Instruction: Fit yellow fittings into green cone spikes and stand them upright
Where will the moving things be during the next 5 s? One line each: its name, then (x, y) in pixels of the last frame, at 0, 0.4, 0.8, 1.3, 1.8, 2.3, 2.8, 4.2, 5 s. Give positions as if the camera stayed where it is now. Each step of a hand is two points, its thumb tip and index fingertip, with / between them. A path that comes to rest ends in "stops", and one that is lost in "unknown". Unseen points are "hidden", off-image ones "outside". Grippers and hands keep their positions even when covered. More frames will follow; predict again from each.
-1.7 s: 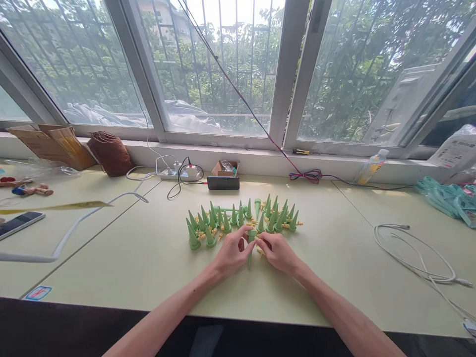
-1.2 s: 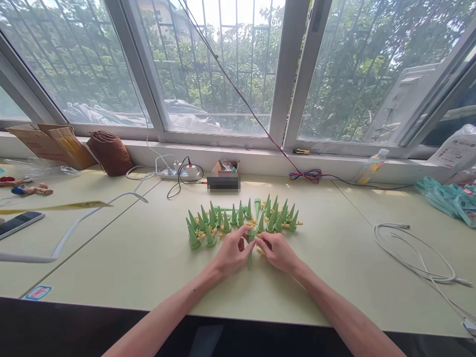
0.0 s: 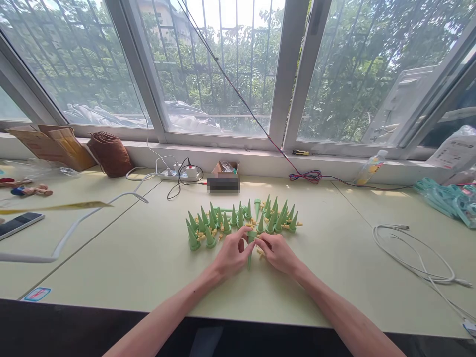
right hand: (257, 240)/(267, 251) (257, 239)/(268, 250) (257, 238)/(268, 250) (258, 238)/(260, 246) (259, 237)/(267, 250) (260, 237)/(266, 249) (258, 236)/(259, 241) (258, 238)/(257, 240) (257, 237)/(258, 244)

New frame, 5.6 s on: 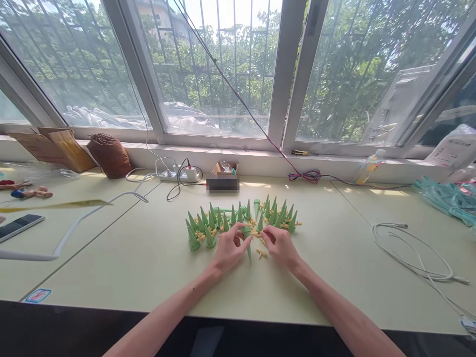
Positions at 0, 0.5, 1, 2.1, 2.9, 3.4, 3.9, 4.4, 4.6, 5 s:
green cone spike: (260, 224) (260, 224) (260, 224) (259, 226) (249, 234) (240, 226) (234, 226) (237, 225) (239, 226) (242, 227)
left hand: (251, 237)/(248, 230) (251, 239)/(251, 231) (252, 239)/(253, 239) (251, 242)/(247, 251) (252, 237)/(252, 238) (247, 230)/(242, 238) (245, 228)/(242, 228) (245, 225)/(244, 226) (246, 225)/(244, 227) (248, 228)/(248, 227)
right hand: (262, 232)/(263, 242) (262, 233)/(263, 241) (266, 229)/(263, 226) (264, 233)/(255, 221) (260, 243)/(247, 240) (259, 247)/(260, 248) (261, 251)/(263, 252) (260, 250)/(262, 252) stops

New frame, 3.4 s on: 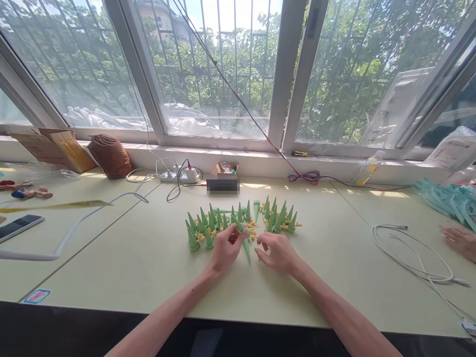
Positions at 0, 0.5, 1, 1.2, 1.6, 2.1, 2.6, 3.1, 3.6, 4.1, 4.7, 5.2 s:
green cone spike: (240, 227) (234, 227) (237, 226) (239, 227) (242, 228) (245, 230) (245, 234) (247, 238) stops
yellow valve fitting: (260, 252) (260, 249) (260, 249) (260, 248) (260, 247) (260, 242) (258, 236) (264, 240) (264, 240) (262, 241) stops
left hand: (247, 231)/(242, 239) (245, 229)/(243, 229) (245, 225)/(244, 227) (246, 226)/(244, 228) (248, 229)/(248, 228) (245, 227)/(248, 227) (247, 229)/(248, 224) (251, 231)/(252, 225) (253, 235)/(254, 231) (252, 235)/(253, 233) (253, 235)/(251, 237) (253, 234)/(251, 237)
right hand: (259, 248)/(260, 249) (261, 252)/(263, 253) (260, 251)/(262, 253) (260, 250)/(261, 253) (259, 248)/(260, 252) (259, 243)/(258, 246) (260, 235)/(259, 242) (259, 236)/(256, 237) (258, 237)/(257, 239) (258, 238)/(259, 244) (257, 238)/(260, 244) (258, 236)/(263, 243)

